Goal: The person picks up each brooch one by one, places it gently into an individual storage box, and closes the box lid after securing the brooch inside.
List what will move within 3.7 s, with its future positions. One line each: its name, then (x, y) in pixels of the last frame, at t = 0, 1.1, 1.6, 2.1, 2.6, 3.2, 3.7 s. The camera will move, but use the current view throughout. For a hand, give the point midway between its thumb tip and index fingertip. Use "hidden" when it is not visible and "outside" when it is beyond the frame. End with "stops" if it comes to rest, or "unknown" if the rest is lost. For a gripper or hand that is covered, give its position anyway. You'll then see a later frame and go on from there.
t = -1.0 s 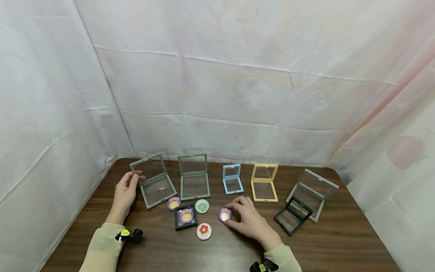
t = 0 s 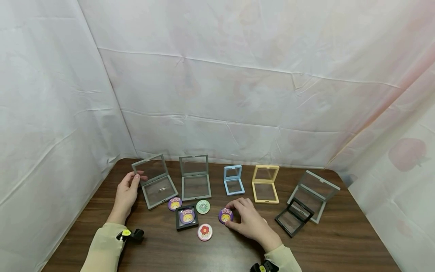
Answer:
purple and yellow round brooch: (226, 216) (225, 216) (225, 214) (220, 212) (212, 204) (200, 196) (192, 184)
right hand: (225, 219) (222, 216) (222, 214) (218, 213) (210, 205) (197, 196) (189, 185)

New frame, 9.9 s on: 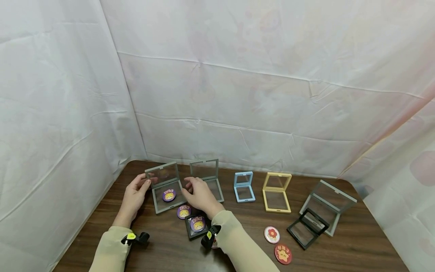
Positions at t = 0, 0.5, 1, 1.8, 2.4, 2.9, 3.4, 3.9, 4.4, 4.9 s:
gray hinged display box: (165, 188) (168, 191) (169, 193) stops
left hand: (149, 178) (151, 183) (153, 187) (155, 192) (156, 191) (158, 193) stops
right hand: (180, 186) (179, 183) (180, 183) (181, 189) (182, 193) stops

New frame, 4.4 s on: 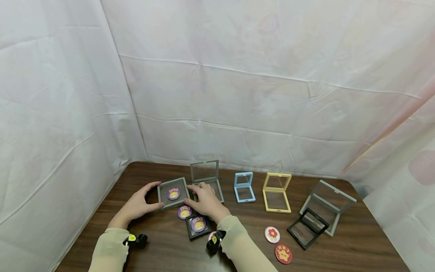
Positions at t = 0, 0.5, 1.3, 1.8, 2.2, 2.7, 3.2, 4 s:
right hand: (183, 195) (183, 195) (183, 195) (183, 195) (183, 195) (184, 196) (185, 197) (194, 201)

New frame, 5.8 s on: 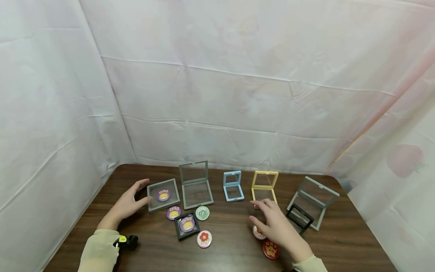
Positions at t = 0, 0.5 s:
left hand: (148, 189) (150, 177)
right hand: (249, 213) (259, 217)

